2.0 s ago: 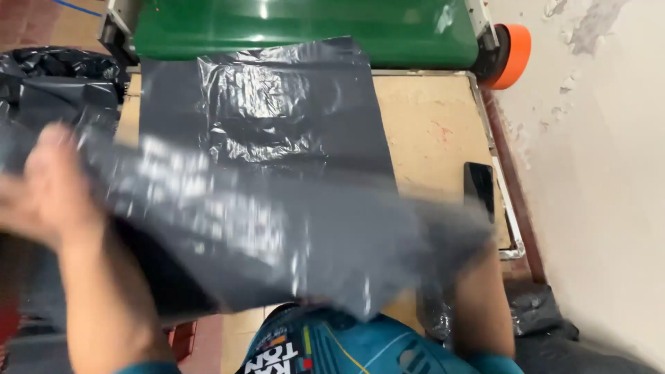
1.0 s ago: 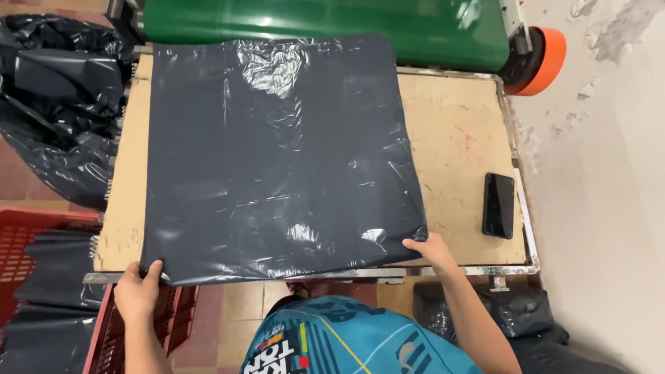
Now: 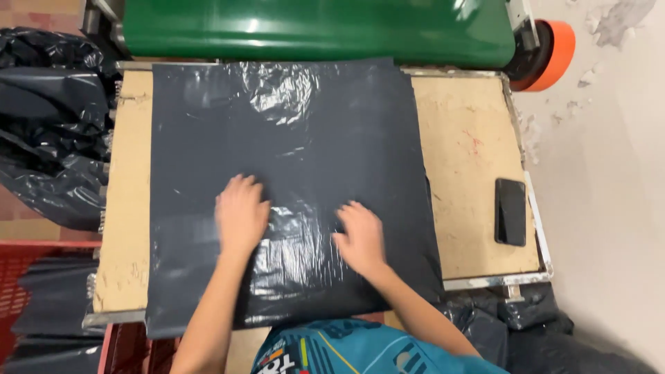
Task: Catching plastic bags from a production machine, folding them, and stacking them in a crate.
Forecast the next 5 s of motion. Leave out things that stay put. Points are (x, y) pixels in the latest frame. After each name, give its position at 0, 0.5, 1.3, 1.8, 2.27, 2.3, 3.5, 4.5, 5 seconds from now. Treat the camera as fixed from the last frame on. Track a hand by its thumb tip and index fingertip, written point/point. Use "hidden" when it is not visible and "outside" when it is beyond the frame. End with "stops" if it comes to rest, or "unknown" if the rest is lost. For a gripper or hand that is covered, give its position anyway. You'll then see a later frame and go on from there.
black plastic bag bundle: (291, 192) (284, 185) (295, 201) (296, 216) (299, 215) (300, 206) (295, 198) (323, 228) (365, 199)
left hand: (262, 203)/(255, 186) (296, 169)/(288, 144) (240, 157)/(231, 141) (135, 170)/(138, 153) (196, 131)/(190, 125) (191, 127)/(186, 120) (278, 195)/(263, 166) (307, 261)/(299, 257) (299, 203)/(297, 211)
right hand: (336, 229)/(341, 210) (385, 104)/(415, 95) (422, 138)/(421, 132) (431, 161)/(425, 157) (401, 130)/(403, 123) (405, 125)/(407, 118) (327, 181)/(340, 154) (290, 291)/(292, 277) (378, 241)/(359, 242)

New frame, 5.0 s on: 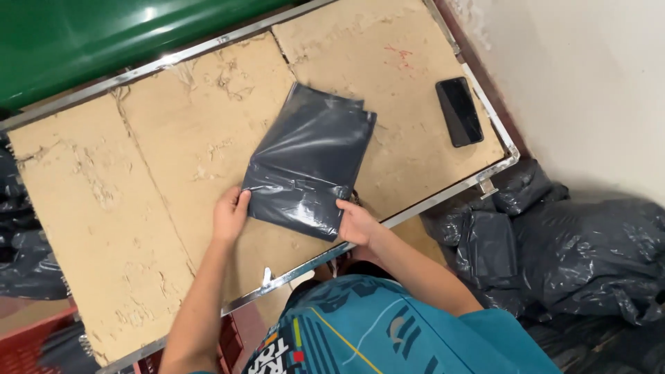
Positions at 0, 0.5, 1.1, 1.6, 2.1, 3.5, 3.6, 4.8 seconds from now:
black plastic bag bundle: (309, 161) (311, 166) (318, 181) (168, 360) outside outside outside hidden
left hand: (247, 192)/(249, 199) (254, 186)/(245, 203) (291, 185)/(277, 178) outside outside outside outside (175, 238)/(160, 233)
right hand: (335, 197)/(319, 204) (329, 215)/(334, 222) (354, 185)/(360, 173) (233, 285)/(216, 270) (138, 320)/(126, 310) (186, 275)/(187, 274) (234, 234)/(238, 235) (347, 140)/(356, 125)

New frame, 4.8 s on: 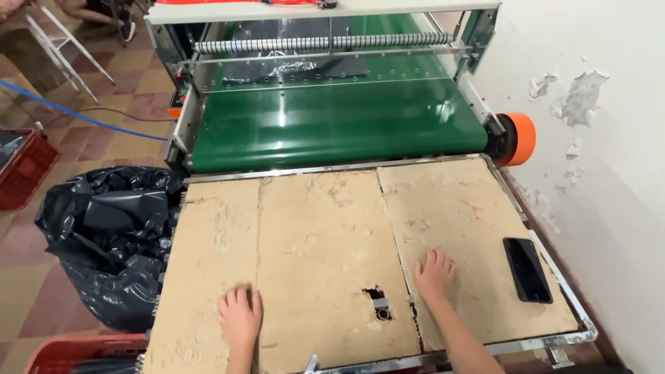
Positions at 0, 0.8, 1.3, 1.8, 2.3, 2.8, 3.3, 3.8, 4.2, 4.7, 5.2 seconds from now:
left hand: (257, 293)/(247, 286) (257, 292)/(249, 286) (256, 292)/(249, 287) (255, 293)/(249, 287) (254, 294)/(249, 289) (254, 295)/(249, 289) (254, 295)/(249, 289) (254, 295)/(249, 289) (254, 295)/(249, 289) (254, 296)/(249, 290) (268, 285)/(266, 282)
right hand: (418, 263)/(428, 253) (418, 260)/(427, 251) (415, 259)/(427, 252) (416, 261)/(427, 254) (416, 261)/(428, 253) (416, 261)/(427, 254) (413, 263)/(427, 254) (413, 263)/(427, 254) (412, 263)/(427, 254) (409, 262)/(426, 254) (392, 269)/(412, 250)

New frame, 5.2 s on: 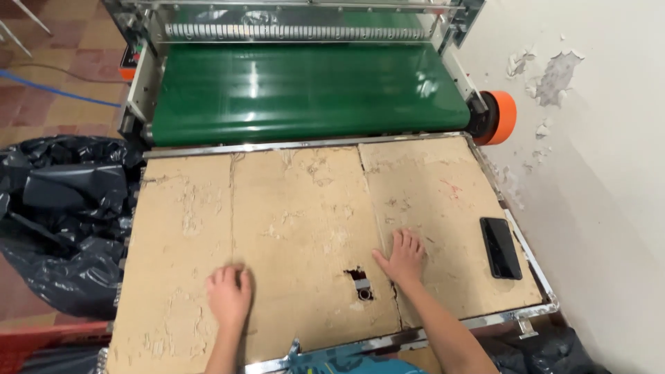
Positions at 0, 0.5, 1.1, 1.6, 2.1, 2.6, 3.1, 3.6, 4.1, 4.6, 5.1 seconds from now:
black plastic bag bundle: (255, 19) (255, 19) (271, 85) (296, 282) (286, 292) (301, 239) (277, 223) (281, 230) (287, 197) (298, 172) (297, 167)
left hand: (245, 269)/(242, 266) (273, 163)/(277, 167) (236, 159)/(240, 171) (169, 351)/(170, 335) unknown
right hand: (374, 250)/(394, 231) (374, 247)/(395, 230) (378, 246)/(396, 231) (395, 233)/(404, 219) (488, 346)/(475, 337) (414, 254)/(416, 254) (414, 276)/(421, 286) (435, 303)/(443, 312) (310, 274)/(305, 250) (348, 175)/(349, 158) (369, 149)/(382, 139)

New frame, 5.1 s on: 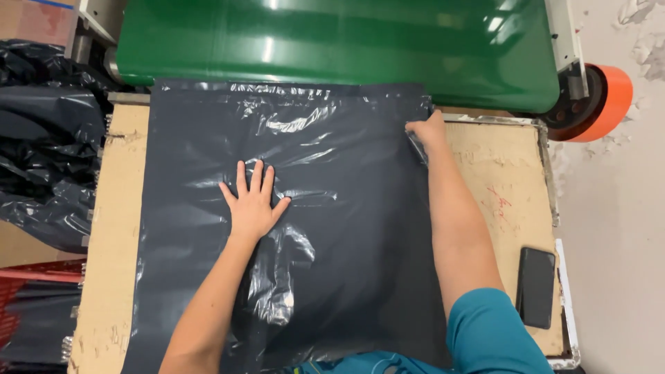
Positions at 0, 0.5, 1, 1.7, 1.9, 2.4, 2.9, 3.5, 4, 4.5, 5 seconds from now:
black plastic bag bundle: (291, 223) (292, 266) (286, 276) (286, 273) (293, 272) (284, 284) (282, 279) (286, 282) (289, 279) (286, 280) (300, 320)
left hand: (287, 200)/(271, 170) (212, 219)/(207, 204) (114, 218)/(116, 207) (197, 193)/(190, 167) (182, 179)/(177, 171) (139, 288)/(135, 283) (172, 342)/(162, 321) (234, 316)/(210, 281) (300, 273)/(286, 234) (220, 341)/(209, 299) outside/(262, 373)
right hand: (405, 129)/(424, 114) (428, 217)/(426, 213) (438, 226)/(428, 218) (389, 190)/(396, 169) (407, 182)/(407, 177) (444, 280)/(439, 278) (419, 320)/(415, 322) (343, 307)/(356, 273) (312, 261)/(322, 230) (345, 275)/(362, 247) outside/(260, 363)

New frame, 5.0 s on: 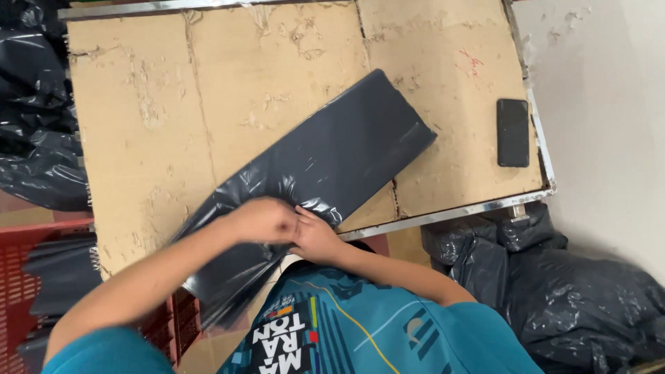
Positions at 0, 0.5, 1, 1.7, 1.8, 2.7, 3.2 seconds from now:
black plastic bag bundle: (306, 187) (356, 149) (357, 158) (353, 160) (354, 161) (365, 152) (355, 161)
left hand: (294, 236)/(282, 234) (288, 157)/(290, 161) (303, 160)/(287, 161) (294, 157)/(287, 162) (293, 155)/(287, 162) (367, 203)/(348, 175) (352, 181)/(316, 156)
right hand: (286, 247)/(279, 231) (368, 199)/(352, 197) (391, 176)/(392, 171) (408, 143)/(425, 120) (412, 139)/(421, 129) (366, 187)/(362, 164) (378, 157)/(386, 118)

